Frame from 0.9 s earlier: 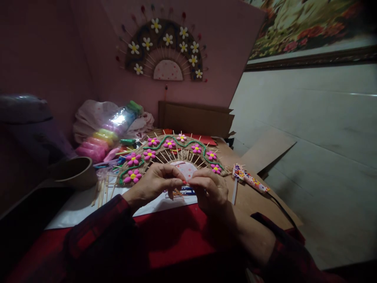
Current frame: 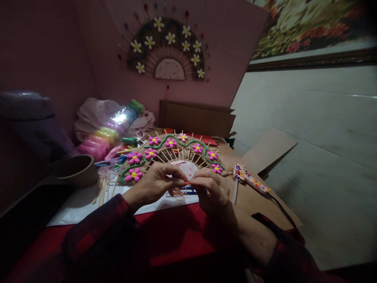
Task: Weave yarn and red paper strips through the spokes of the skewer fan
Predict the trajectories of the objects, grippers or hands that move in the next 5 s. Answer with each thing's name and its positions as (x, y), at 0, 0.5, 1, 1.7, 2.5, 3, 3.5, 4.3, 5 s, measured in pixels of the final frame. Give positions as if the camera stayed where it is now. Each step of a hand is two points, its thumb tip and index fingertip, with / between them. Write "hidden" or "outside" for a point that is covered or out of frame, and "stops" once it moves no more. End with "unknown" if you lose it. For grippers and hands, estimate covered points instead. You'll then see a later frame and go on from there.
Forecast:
small red paper strip: (187, 183) (189, 184) (189, 185) (192, 187) (192, 187) (192, 184) (192, 184) (183, 170) (184, 170)
left hand: (189, 183)/(187, 185) (190, 183)/(188, 182) (188, 182)/(187, 184) (193, 182)/(190, 183) (192, 184)/(191, 185) (192, 179)/(190, 183) (193, 183)/(190, 183) (187, 178)/(180, 180) (188, 180)/(184, 179)
right hand: (194, 182)/(190, 184) (195, 184)/(191, 186) (195, 183)/(190, 186) (197, 184)/(192, 186) (196, 184)/(192, 187) (196, 183)/(192, 186) (195, 186)/(192, 184) (204, 173)/(197, 170) (190, 179)/(188, 177)

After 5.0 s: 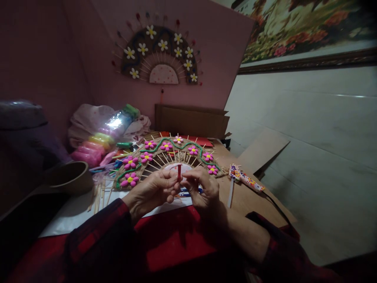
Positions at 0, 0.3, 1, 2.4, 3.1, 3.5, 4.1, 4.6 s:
small red paper strip: (179, 173) (182, 175) (180, 174) (182, 176) (182, 176) (184, 172) (183, 176) (185, 178)
left hand: (183, 183)/(179, 182) (184, 181)/(180, 186) (184, 175)/(181, 179) (183, 178)/(180, 175) (185, 179)/(180, 175) (183, 173)/(184, 170) (183, 174)/(186, 173) (179, 170)/(179, 173)
right hand: (186, 182)/(183, 179) (187, 179)/(184, 181) (194, 170)/(193, 173) (188, 183)/(185, 178) (189, 184)/(184, 180) (186, 179)/(189, 171) (188, 178)/(186, 176) (188, 179)/(187, 179)

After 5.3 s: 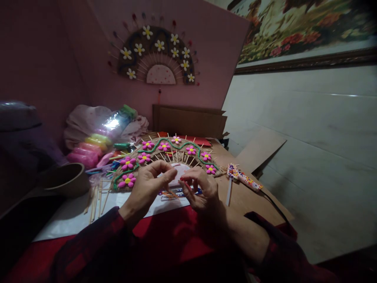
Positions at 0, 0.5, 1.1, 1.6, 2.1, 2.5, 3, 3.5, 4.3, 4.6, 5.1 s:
left hand: (176, 168)/(173, 176) (181, 177)/(176, 182) (163, 158)/(158, 177) (169, 163)/(165, 165) (182, 177)/(183, 180) (181, 173)/(182, 177) (181, 175)/(179, 176) (180, 174)/(178, 177) (182, 175)/(181, 182) (178, 170)/(181, 179) (171, 169)/(167, 182)
right hand: (184, 185)/(181, 181) (182, 186)/(179, 183) (184, 184)/(180, 182) (185, 180)/(183, 178) (185, 182)/(181, 178) (186, 183)/(180, 173) (190, 181)/(188, 180) (189, 179)/(186, 179) (185, 182)/(181, 177) (187, 179)/(184, 177) (190, 175)/(187, 175)

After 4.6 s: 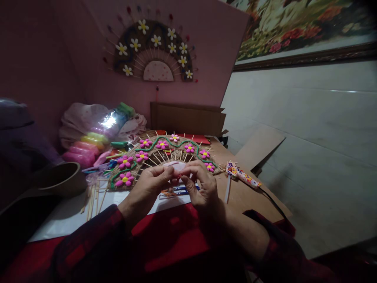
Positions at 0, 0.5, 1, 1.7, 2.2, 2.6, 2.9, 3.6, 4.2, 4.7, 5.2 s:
left hand: (176, 169)/(179, 178) (168, 167)/(164, 181) (180, 174)/(178, 173) (180, 176)/(177, 180) (176, 171)/(170, 172) (177, 175)/(183, 175) (176, 175)/(178, 180) (164, 158)/(159, 178) (170, 167)/(170, 170) (180, 172)/(182, 174) (181, 171)/(182, 180)
right hand: (185, 177)/(181, 175) (187, 173)/(185, 173) (185, 175)/(182, 174) (184, 176)/(179, 175) (186, 174)/(181, 173) (184, 177)/(179, 175) (182, 177)/(178, 176) (183, 174)/(181, 174) (187, 172)/(185, 171) (185, 174)/(183, 174) (190, 170)/(182, 169)

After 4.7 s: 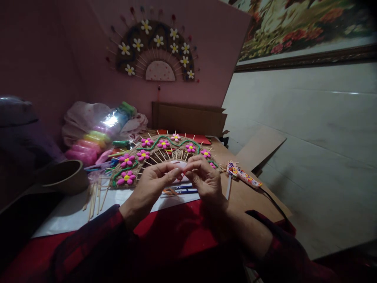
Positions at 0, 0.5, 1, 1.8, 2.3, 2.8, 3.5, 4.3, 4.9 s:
small red paper strip: (182, 173) (182, 172) (180, 176) (181, 179) (180, 177) (184, 174) (192, 164) (184, 171) (179, 168)
left hand: (182, 170)/(184, 173) (183, 170)/(184, 178) (181, 168)/(187, 169) (186, 173)/(183, 184) (181, 169)/(185, 166) (181, 170)/(185, 167) (179, 170)/(177, 179) (180, 172)/(181, 175) (175, 169)/(175, 175)
right hand: (186, 172)/(184, 172) (192, 169)/(184, 168) (196, 168)/(192, 176) (191, 173)/(191, 177) (192, 173)/(188, 171) (191, 176)/(188, 176) (196, 161)/(197, 163) (188, 166)/(189, 169) (188, 173)/(189, 168)

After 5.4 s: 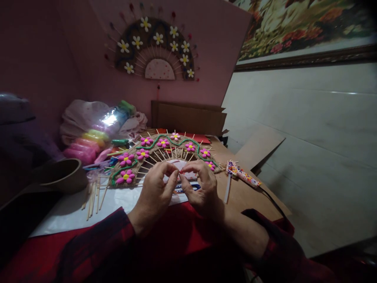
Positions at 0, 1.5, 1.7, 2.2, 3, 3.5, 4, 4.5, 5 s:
small red paper strip: (180, 172) (180, 171) (180, 171) (181, 172) (182, 167) (181, 167) (174, 183) hidden hidden
left hand: (178, 172)/(179, 176) (176, 171)/(179, 175) (174, 170)/(176, 173) (178, 172)/(181, 175) (171, 161)/(168, 177) (171, 161)/(166, 169) (157, 155)/(159, 168) (158, 162)/(162, 166) (169, 162)/(170, 169)
right hand: (184, 176)/(184, 173) (185, 177)/(186, 170) (184, 177)/(186, 171) (185, 177)/(185, 170) (186, 171)/(191, 165) (184, 169)/(189, 163) (178, 184)/(173, 177) (174, 179)/(173, 184) (172, 158)/(176, 172)

